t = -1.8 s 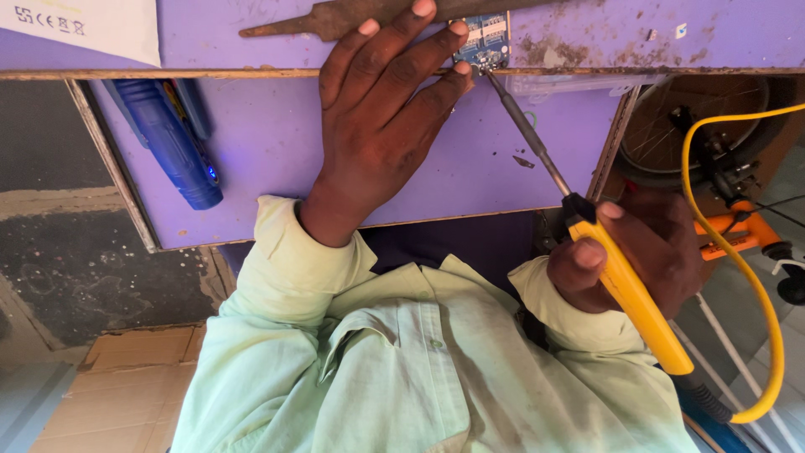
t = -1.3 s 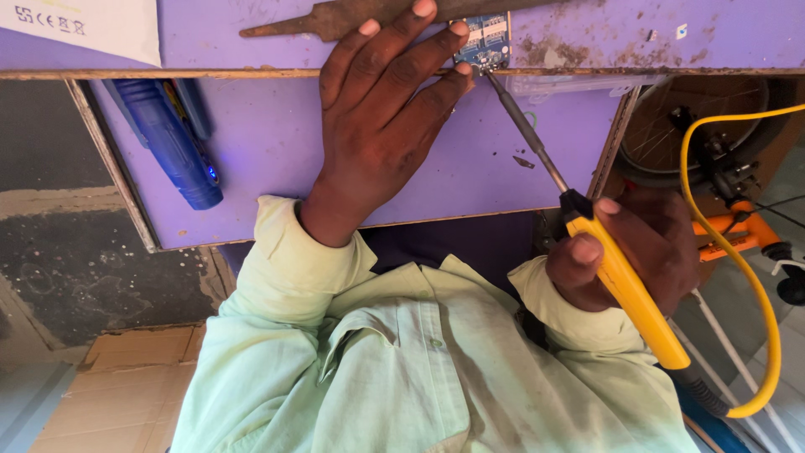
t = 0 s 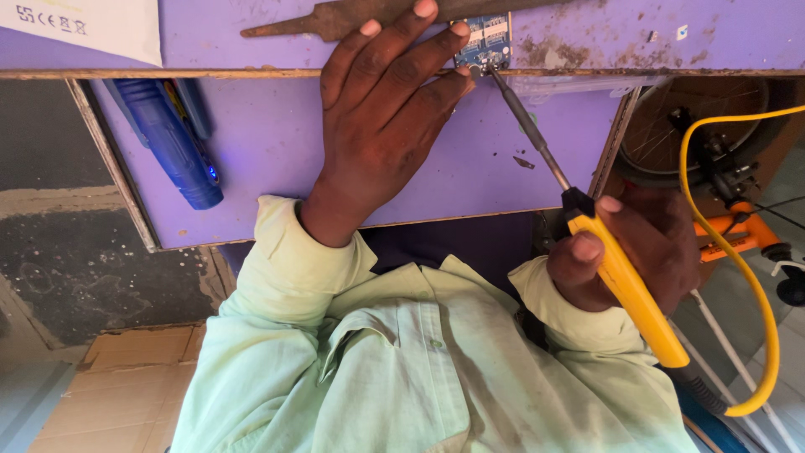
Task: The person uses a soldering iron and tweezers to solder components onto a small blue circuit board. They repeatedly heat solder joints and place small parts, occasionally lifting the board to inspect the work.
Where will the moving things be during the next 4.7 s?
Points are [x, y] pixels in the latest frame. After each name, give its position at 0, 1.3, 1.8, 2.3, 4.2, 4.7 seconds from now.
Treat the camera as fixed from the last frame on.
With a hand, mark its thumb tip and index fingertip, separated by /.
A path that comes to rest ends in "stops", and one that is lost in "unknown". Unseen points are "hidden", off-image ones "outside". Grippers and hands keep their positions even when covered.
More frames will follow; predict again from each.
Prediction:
right hand: [592, 230]/[623, 201] [594, 228]/[623, 198] [584, 235]/[623, 206] [574, 223]/[598, 195] [586, 228]/[614, 203] [585, 229]/[613, 205]

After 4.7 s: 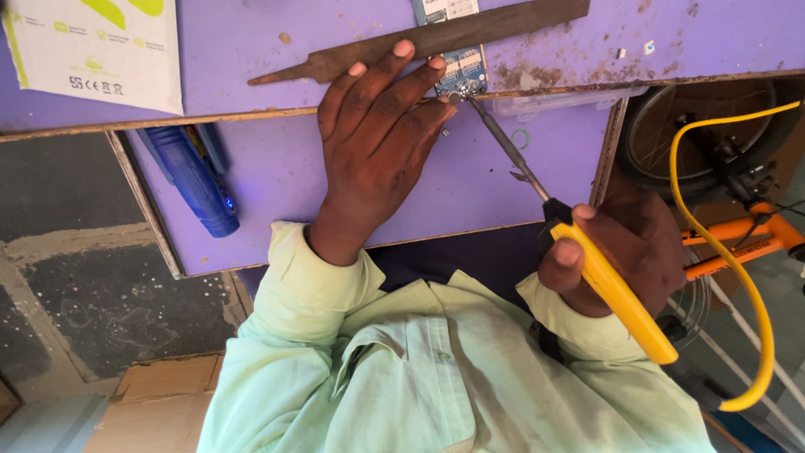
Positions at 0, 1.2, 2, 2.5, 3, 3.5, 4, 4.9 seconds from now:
yellow soldering iron: [574, 240] [582, 250] [574, 244] [573, 249] [668, 242] [662, 226] [664, 231] [655, 228]
tiny silver component: [445, 132] [445, 132] [445, 132] [445, 132] [445, 132] [445, 132] [445, 132] [467, 124]
right hand: [570, 232]/[596, 208] [578, 240]/[602, 216] [569, 241]/[590, 214] [575, 247]/[595, 220] [671, 247]/[697, 229] [657, 216]/[684, 201] [660, 245]/[677, 209] [656, 235]/[666, 203]

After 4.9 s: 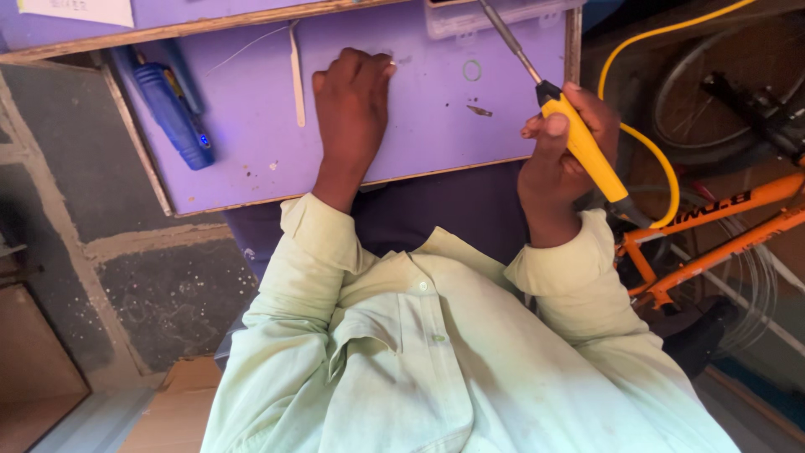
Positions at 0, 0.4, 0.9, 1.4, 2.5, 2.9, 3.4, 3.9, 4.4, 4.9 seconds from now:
yellow soldering iron: [561, 117] [602, 113] [618, 90] [637, 49] [578, 124] [584, 109] [581, 110] [587, 100] [558, 99] [551, 95]
metal tweezers: [297, 76] [297, 76] [297, 76] [297, 76] [297, 76] [297, 76] [297, 76] [282, 88] [266, 101] [280, 146]
tiny silver component: [392, 63] hidden hidden hidden hidden hidden hidden [362, 111] stops
left hand: [390, 67]/[390, 59] [424, 59]/[418, 45] outside unknown
right hand: [557, 120]/[570, 93] [597, 125]/[626, 84] [615, 103]/[641, 59] [676, 57]/[642, 15] [609, 130]/[573, 102] [615, 118]/[577, 92] [613, 113]/[575, 91] [618, 108]/[575, 90] [590, 83]/[553, 95] [579, 76]/[544, 89]

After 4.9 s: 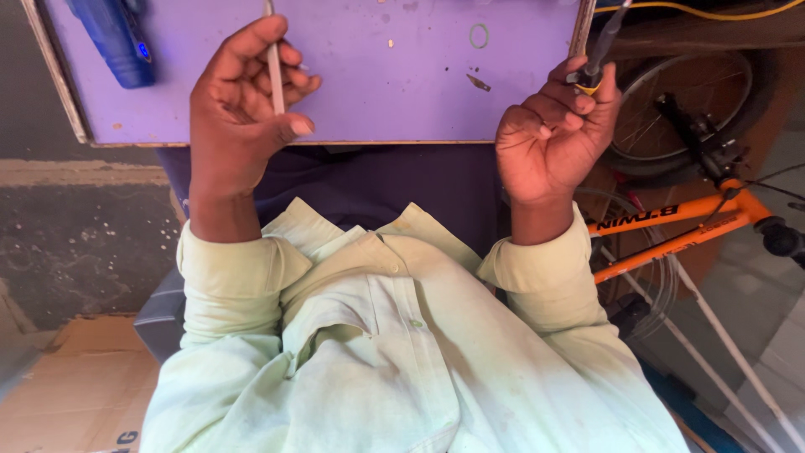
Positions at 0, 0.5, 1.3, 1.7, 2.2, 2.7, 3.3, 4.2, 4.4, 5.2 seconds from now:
yellow soldering iron: [587, 83] [579, 96] [504, 127] stops
metal tweezers: [274, 65] [288, 58] [363, 63] [364, 66] stops
tiny silver component: [390, 43] [390, 43] [392, 53] stops
left hand: [313, 114]/[279, 24] [303, 58]/[310, 50] [378, 63]/[380, 50] [379, 66]/[380, 53] [380, 71]/[379, 58] stops
right hand: [616, 70]/[586, 74] [589, 89]/[583, 81] [481, 124]/[500, 107] [476, 122]/[495, 107] stops

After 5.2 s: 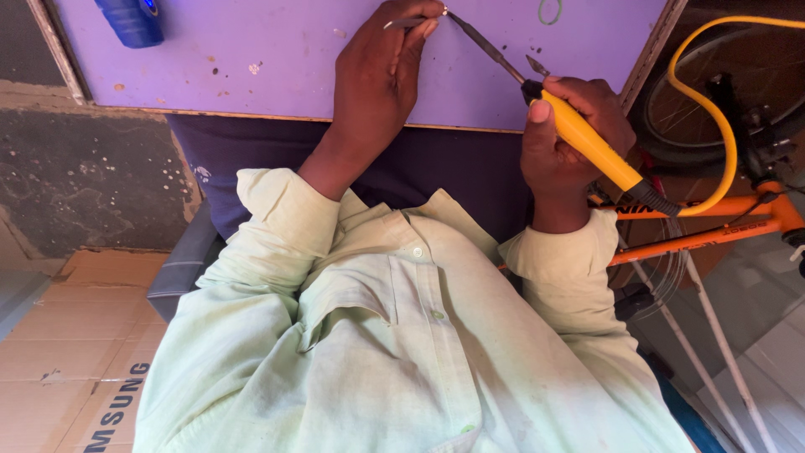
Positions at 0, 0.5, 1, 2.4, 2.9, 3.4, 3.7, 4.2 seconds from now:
yellow soldering iron: [558, 111] [558, 111] [563, 110] [560, 110] [562, 110] [570, 107] [569, 109] [585, 111]
metal tweezers: [411, 20] [411, 20] [413, 20] [415, 23] [415, 23] outside outside outside
left hand: [431, 25]/[431, 15] [428, 26]/[428, 11] [430, 26]/[430, 14] [434, 27]/[432, 15] [433, 29]/[433, 14] [398, 11]/[392, 1] outside/[334, 0] [380, 15]/[373, 5]
right hand: [532, 99]/[554, 83] [531, 100]/[553, 83] [535, 100]/[557, 82] [535, 99]/[555, 83] [535, 101]/[557, 82] [543, 98]/[567, 79] [544, 102]/[567, 82] [568, 110]/[591, 87]

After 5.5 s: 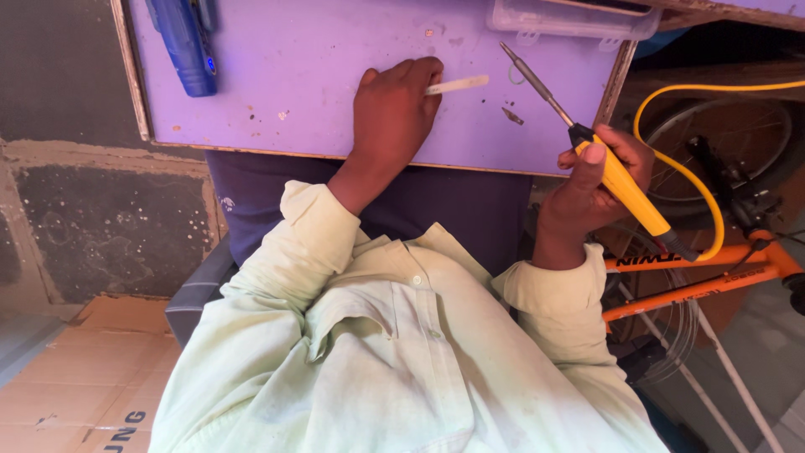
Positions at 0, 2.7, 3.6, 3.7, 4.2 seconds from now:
metal tweezers: [440, 88] hidden hidden hidden [311, 70]
left hand: [436, 80]/[438, 69] outside outside outside [289, 54]/[301, 49]
right hand: [598, 150]/[607, 131] [611, 149]/[618, 135] [605, 158]/[612, 145] stops

